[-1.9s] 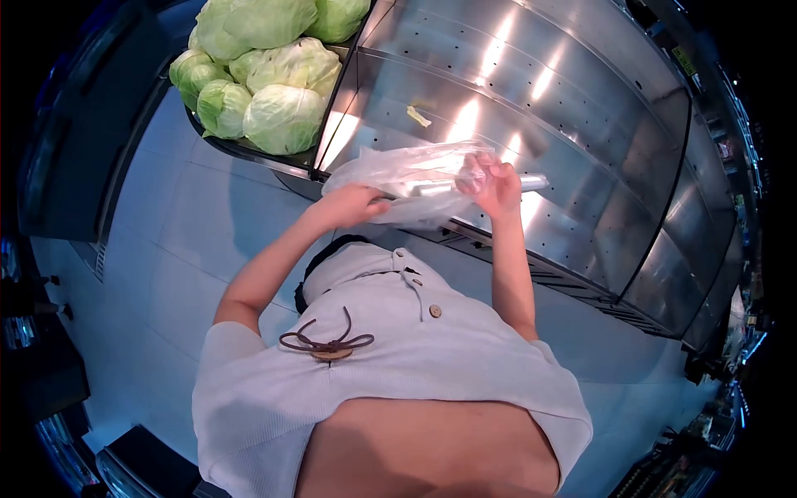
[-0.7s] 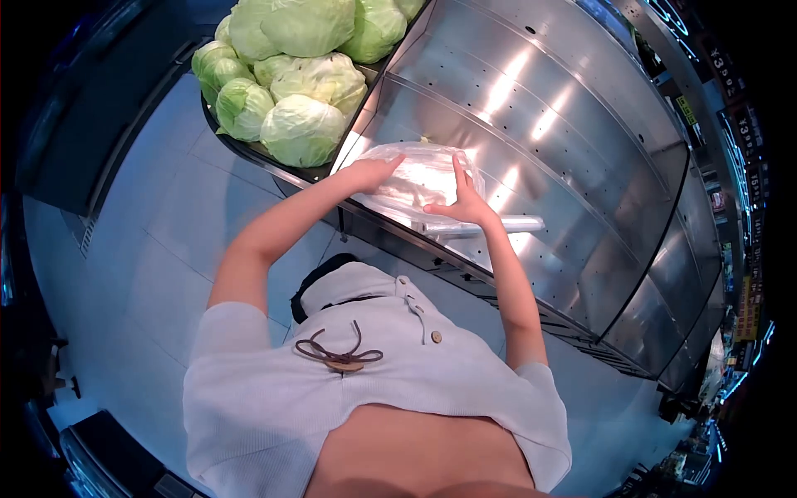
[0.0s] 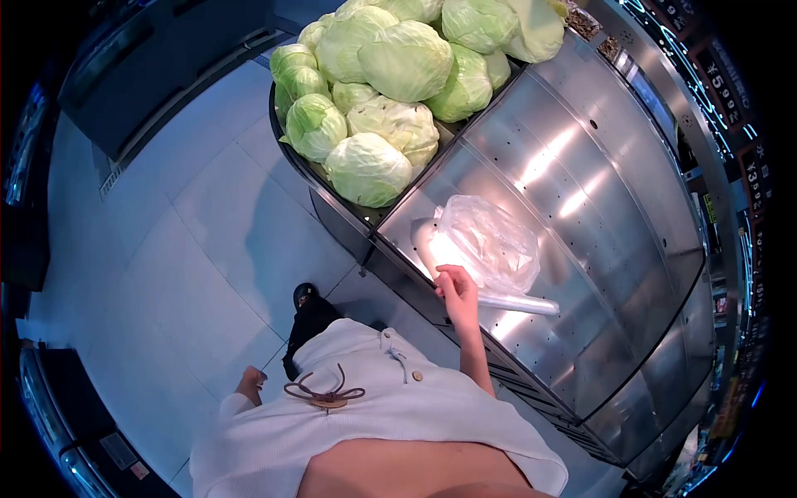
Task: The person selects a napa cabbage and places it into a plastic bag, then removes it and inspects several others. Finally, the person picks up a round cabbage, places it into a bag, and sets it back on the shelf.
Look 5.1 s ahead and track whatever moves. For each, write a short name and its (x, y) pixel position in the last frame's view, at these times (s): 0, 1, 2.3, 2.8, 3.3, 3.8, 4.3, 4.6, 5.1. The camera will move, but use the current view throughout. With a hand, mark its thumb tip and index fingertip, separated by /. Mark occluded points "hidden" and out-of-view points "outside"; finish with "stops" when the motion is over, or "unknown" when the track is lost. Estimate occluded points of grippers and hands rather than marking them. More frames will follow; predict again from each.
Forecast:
pale green round cabbage: (293, 61) (293, 61) (299, 65) (297, 60) (295, 69) (294, 54) (286, 33) outside outside
left hand: (269, 375)/(266, 379) (191, 263)/(190, 267) (276, 55)/(307, 45) (277, 50)/(307, 41) (280, 48)/(308, 43) (281, 41)/(308, 37) (278, 14)/(303, 5) outside outside
right hand: (442, 274)/(438, 270) (246, 82)/(241, 89) (281, 82)/(280, 89) (281, 79)/(283, 84) (285, 92)/(286, 107) (284, 75)/(285, 76) (267, 56)/(284, 70) (252, 18)/(293, 22) outside/(296, 2)

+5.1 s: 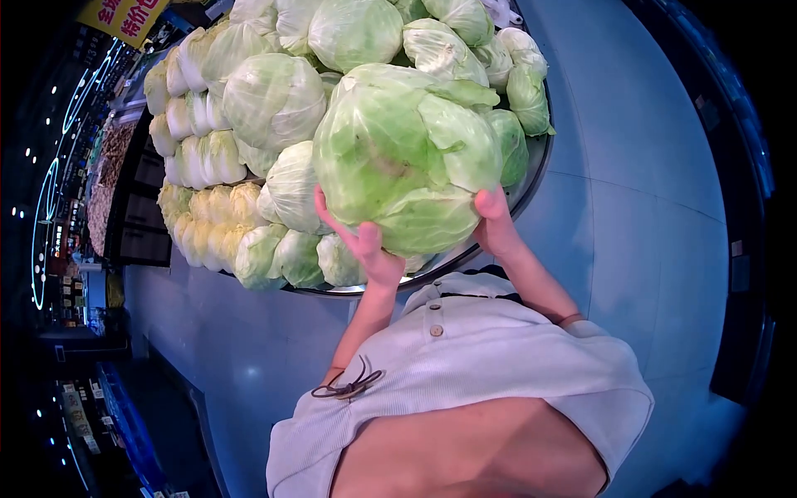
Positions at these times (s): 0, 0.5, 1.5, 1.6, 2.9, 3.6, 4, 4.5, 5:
clear plastic bag: (502, 12) (502, 12) (502, 12) (502, 12) (502, 12) (502, 12) (477, 4) (483, 12) (487, 16)
pale green round cabbage: (407, 162) (400, 254) (616, 170) (620, 161) outside (497, 9) (497, 7) (489, 14) (487, 12)
left hand: (356, 229)/(323, 184) (355, 223)/(393, 191) (636, 227)/(639, 175) (638, 215)/(645, 165) outside (489, 11)/(490, 24) (491, 15)/(494, 27) (490, 12)/(490, 25) (499, 10)/(498, 25)
right hand: (474, 191)/(446, 159) (420, 328)/(428, 222) (643, 140)/(630, 128) (643, 135)/(631, 123) outside outside/(466, 4) outside outside outside

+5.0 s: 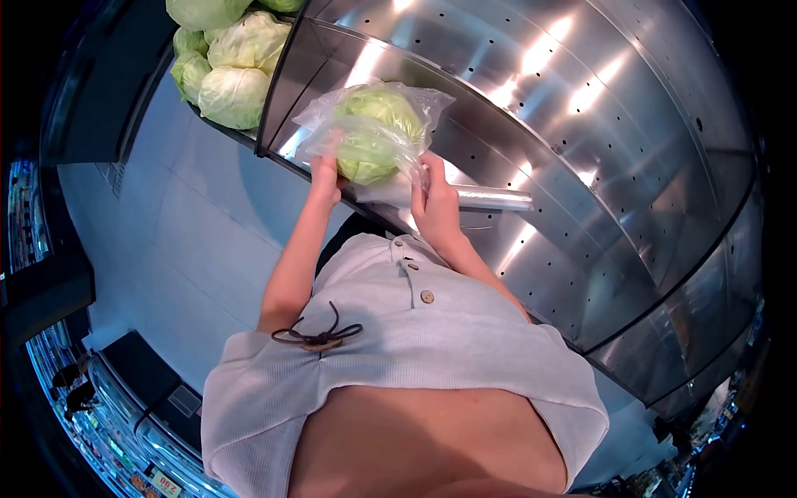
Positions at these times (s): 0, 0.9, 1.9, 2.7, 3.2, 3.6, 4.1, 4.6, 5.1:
clear plastic bag: (371, 131) (378, 155) (366, 168) stops
darker green round cabbage: (189, 41) (189, 41) (189, 41) (189, 41) (186, 44) (175, 40) (155, 43) (123, 42) (116, 63)
left hand: (336, 131)/(341, 135) (367, 147)/(345, 120) (237, 254)/(234, 240) (141, 124)/(144, 121) (169, 35)/(178, 25) (163, 52)/(187, 21) (147, 50)/(164, 20) (115, 33)/(131, 25) (131, 37)/(133, 50)
right hand: (412, 184)/(419, 161) (444, 169)/(430, 165) (218, 230)/(220, 225) (173, 58)/(182, 47) (181, 61)/(199, 35) (167, 58)/(175, 33) (144, 58)/(153, 46) (122, 58)/(132, 39) (96, 75)/(110, 61)

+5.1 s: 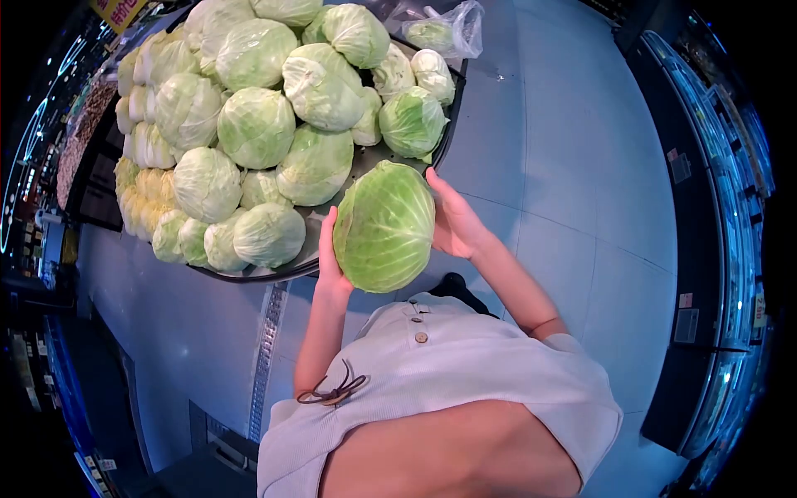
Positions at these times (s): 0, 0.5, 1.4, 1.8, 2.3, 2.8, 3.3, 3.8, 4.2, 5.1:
clear plastic bag: (446, 31) (446, 31) (446, 31) (446, 31) (435, 25) (441, 26) (447, 21) (441, 13) (453, 7) (446, 4)
darker green round cabbage: (384, 227) (557, 155) (506, 48) (495, 29) (467, 38) (477, 36) (466, 28) (463, 32) (453, 25) (432, 27)
left hand: (332, 207)/(363, 200) (525, 111)/(536, 127) (486, 30)/(496, 42) (476, 16)/(480, 23) (453, 27)/(452, 33) (474, 26)/(463, 35) (475, 21)/(463, 27) (468, 26)/(458, 32) (472, 25)/(461, 28) (445, 25)/(435, 32)
right hand: (428, 167)/(390, 183) (601, 141)/(576, 134) (530, 25)/(512, 34) (500, 4)/(494, 13) outside (463, 0)/outside (479, 5)/(469, 2) outside (488, 1)/outside outside

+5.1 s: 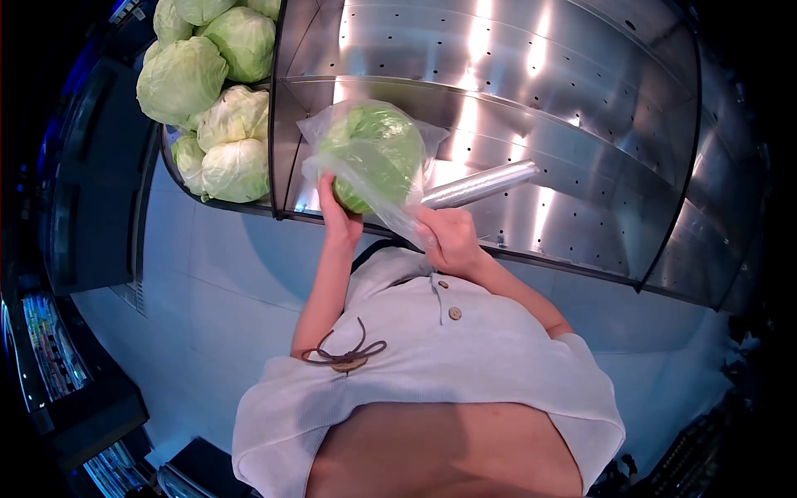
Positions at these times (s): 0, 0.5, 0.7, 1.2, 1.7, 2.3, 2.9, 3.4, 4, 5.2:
clear plastic bag: (374, 164) (370, 141) (371, 137) (343, 147) (356, 151) (340, 167) (347, 170) (337, 178) stops
darker green round cabbage: (370, 157) (381, 159) (378, 158) (372, 138) (364, 148) stops
left hand: (325, 173)/(339, 162) (347, 145)/(343, 140) (349, 143)/(345, 137) (336, 125)/(331, 120) (307, 169)/(286, 169) (291, 208)/(279, 214) (282, 191)/(282, 197) (247, 244)/(250, 245) (161, 238)/(166, 241) (175, 166)/(185, 136)
right hand: (415, 224)/(414, 209) (393, 191)/(417, 154) (367, 162)/(374, 144) (295, 201)/(288, 183) (342, 172)/(341, 163) (378, 164)/(371, 149) (419, 216)/(412, 207) (332, 338)/(326, 325) (217, 253)/(218, 250) (188, 186)/(208, 176)

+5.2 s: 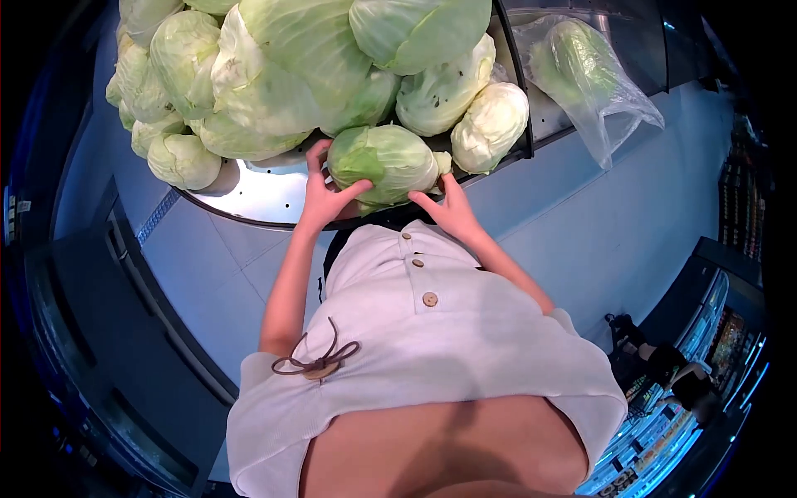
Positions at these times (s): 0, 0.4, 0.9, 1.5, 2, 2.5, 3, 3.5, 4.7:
green cabbage with loose leaves: (384, 164) (382, 171) (359, 165) (378, 165) (381, 158) (396, 162) (390, 169) (401, 170) (405, 165)
left hand: (370, 184)/(330, 142) (362, 216)/(334, 161) (350, 190)/(339, 134) (373, 189)/(333, 147) (353, 179)/(328, 131) (377, 198)/(410, 149) (385, 186)/(403, 137) (407, 190)/(368, 140) (400, 192)/(357, 145)
right hand: (412, 195)/(425, 165) (418, 190)/(423, 137) (392, 208)/(417, 145) (408, 184)/(421, 141) (410, 209)/(425, 186) (398, 188)/(393, 194) (391, 202)/(424, 172) (430, 186)/(446, 148) (436, 190)/(450, 168)

